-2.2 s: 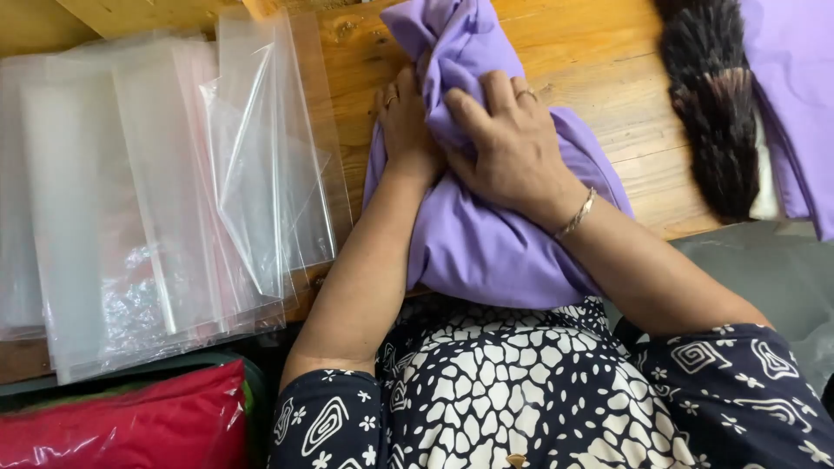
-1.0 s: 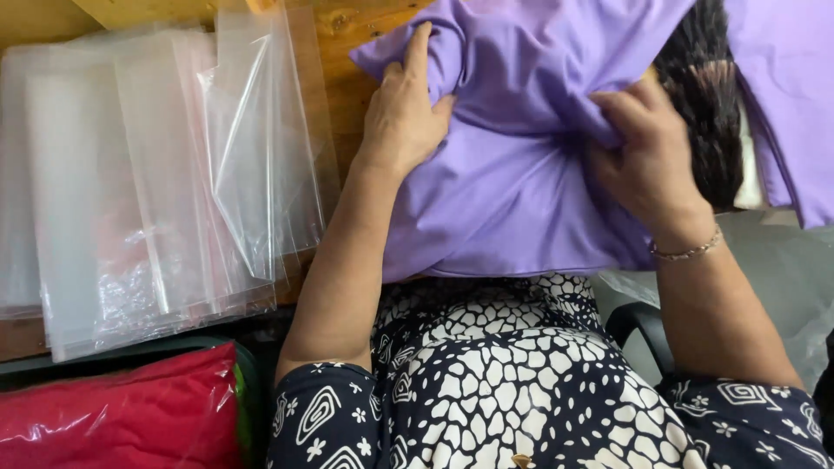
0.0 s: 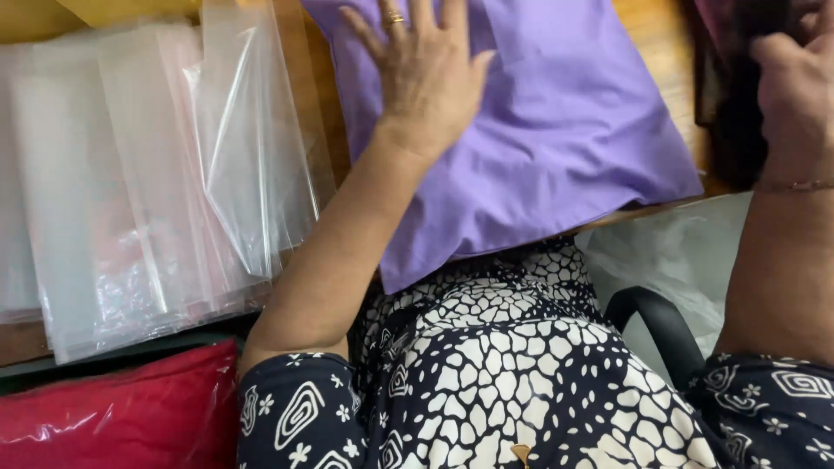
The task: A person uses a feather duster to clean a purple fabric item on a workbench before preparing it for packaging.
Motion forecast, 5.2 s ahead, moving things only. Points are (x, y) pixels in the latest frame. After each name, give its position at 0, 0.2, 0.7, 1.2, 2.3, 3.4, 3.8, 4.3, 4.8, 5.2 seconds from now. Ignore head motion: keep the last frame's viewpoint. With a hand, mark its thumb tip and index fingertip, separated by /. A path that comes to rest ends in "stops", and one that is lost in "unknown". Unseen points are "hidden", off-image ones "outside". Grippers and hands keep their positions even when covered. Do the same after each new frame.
purple cushion: (515, 117) (530, 107) (517, 113) (517, 113) (518, 126) (521, 111) (524, 118) (531, 110) (526, 93) (526, 93)
dark feather duster: (745, 78) (692, 28) outside (637, 35) outside (655, 14) (537, 75) (666, 46) outside (571, 53)
left hand: (499, 56)/outside (591, 148)/(576, 69) (551, 167)/(546, 79) (501, 107)/(453, 56) (436, 32)/(420, 27) (476, 77)/(402, 56) (456, 108)/(433, 99) (478, 81)/(434, 90) (549, 152)/(506, 158) (497, 77)/(465, 26)
right hand: (754, 41)/(779, 12) (698, 17)/(692, 13) (731, 7)/outside (661, 44)/(642, 22) (574, 3)/outside (682, 34)/(664, 8) (611, 124)/(580, 74) (648, 106)/(710, 60) outside (616, 73)/(595, 52)

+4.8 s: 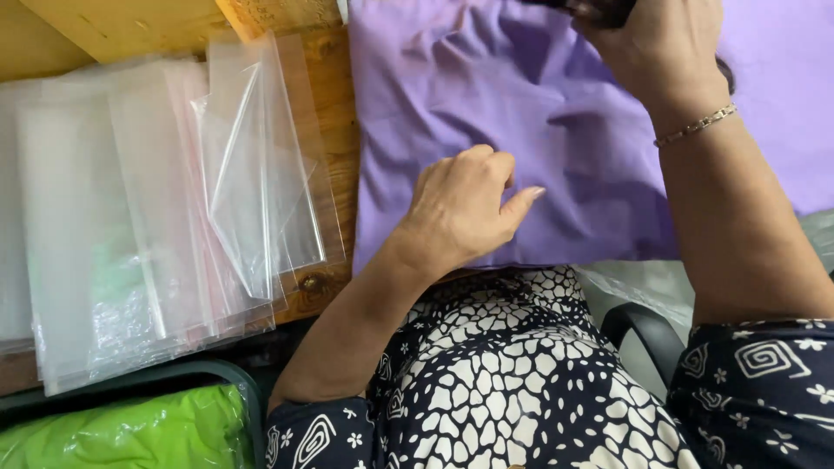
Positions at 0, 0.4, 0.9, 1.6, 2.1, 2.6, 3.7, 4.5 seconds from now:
purple cushion: (521, 124) (521, 124) (521, 124) (521, 124) (523, 133) (506, 133) (510, 147) (510, 147)
dark feather duster: (599, 10) (546, 93) (523, 81) (532, 139) (585, 134) (584, 18) (551, 90) (649, 61)
left hand: (535, 178)/(496, 184) (483, 114)/(453, 69) (480, 130)/(450, 82) (474, 128)/(425, 96) (466, 143)/(451, 118) (560, 250)/(549, 191) (460, 119)/(423, 74) (456, 111)/(419, 72)
right hand: (582, 19)/(628, 3) (587, 110)/(567, 92) (583, 127)/(556, 90) (603, 153)/(572, 117) (618, 177)/(642, 116) (602, 33)/(641, 2) (601, 121)/(574, 90) (673, 92)/(652, 68)

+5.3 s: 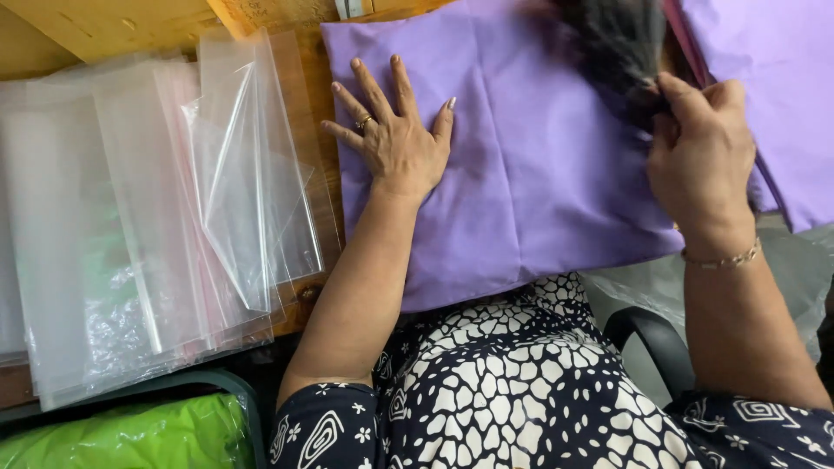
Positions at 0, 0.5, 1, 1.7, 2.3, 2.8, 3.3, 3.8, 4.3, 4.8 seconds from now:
purple cushion: (506, 150) (503, 158) (517, 160) (514, 147) (516, 151) (518, 149) (531, 152) (518, 163) (523, 156) (515, 158)
dark feather duster: (636, 78) (603, 152) (617, 99) (635, 35) (614, 45) (668, 52) (704, 33) stops
left hand: (448, 102)/(389, 60) (420, 96)/(378, 71) (484, 191)/(425, 197) (457, 81)/(419, 43) (459, 86)/(416, 61) (434, 78)/(406, 77) (392, 132)/(403, 121) (453, 131)/(447, 87) (472, 128)/(464, 110) (435, 121)/(431, 110)
right hand: (664, 123)/(656, 81) (618, 196)/(633, 140) unknown

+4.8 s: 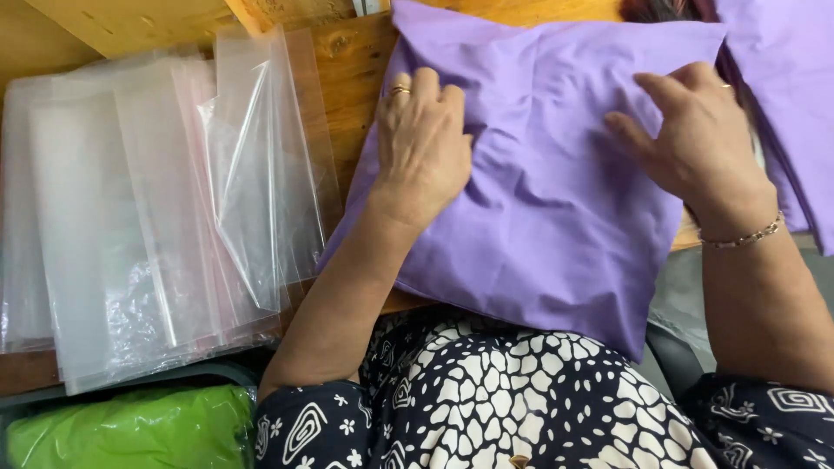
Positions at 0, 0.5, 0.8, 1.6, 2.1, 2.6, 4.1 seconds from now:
purple cushion: (528, 169) (526, 163) (532, 161) (518, 149) (507, 154) (491, 161) (505, 154)
left hand: (449, 130)/(445, 119) (511, 149)/(508, 101) (493, 136)/(464, 118) (520, 123)/(491, 121) (491, 92)/(464, 42) (467, 89)/(464, 58) (508, 87)/(487, 71)
right hand: (612, 119)/(643, 69) (556, 153)/(562, 136) (589, 120)/(614, 84) (538, 139)/(546, 100) (524, 106)/(540, 42) (508, 108)/(514, 81) (565, 184)/(575, 134)

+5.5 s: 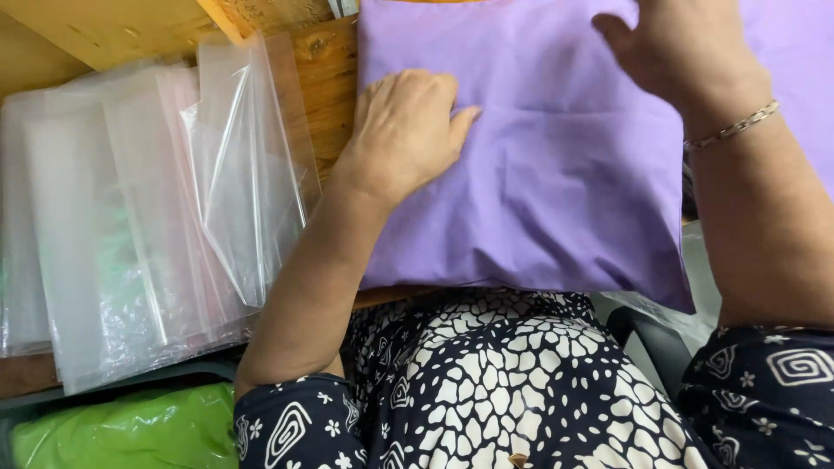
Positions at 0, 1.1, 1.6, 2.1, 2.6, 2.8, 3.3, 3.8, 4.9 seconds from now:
dark feather duster: (688, 193) (688, 193) (688, 193) (697, 121) (548, 144) (480, 155) (665, 90) (657, 101) (495, 150)
left hand: (475, 110)/(438, 121) (477, 79)/(447, 32) (481, 89)/(437, 46) (467, 85)/(427, 49) (435, 75)/(411, 25) (446, 89)/(413, 31) (482, 100)/(453, 47) (471, 96)/(438, 59) (436, 77)/(407, 46)
right hand: (608, 38)/(625, 11) (568, 38)/outside (599, 108)/(611, 78) (674, 121)/(688, 121) unknown

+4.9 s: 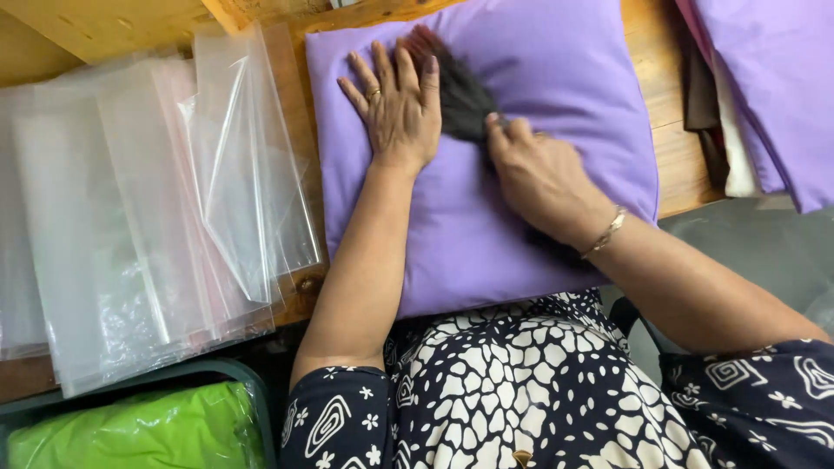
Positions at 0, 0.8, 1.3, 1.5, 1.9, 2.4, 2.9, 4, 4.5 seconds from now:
purple cushion: (485, 156) (485, 156) (485, 156) (485, 156) (498, 156) (512, 91) (496, 132) stops
dark feather duster: (493, 137) (613, 130) (480, 140) (578, 107) (628, 83) (718, 103) (772, 115) (513, 135) (595, 103)
left hand: (431, 64)/(401, 34) (447, 69)/(420, 43) (404, 56)/(386, 18) (430, 65)/(403, 34) (399, 76)/(314, 65) (388, 36)/outside (371, 129)/(361, 103) (454, 83)/(425, 31) (464, 75)/(409, 22)
right hand: (518, 149)/(501, 111) (630, 152)/(624, 115) (510, 197)/(493, 141) (610, 129)/(602, 104) (633, 55)/(664, 65) unknown

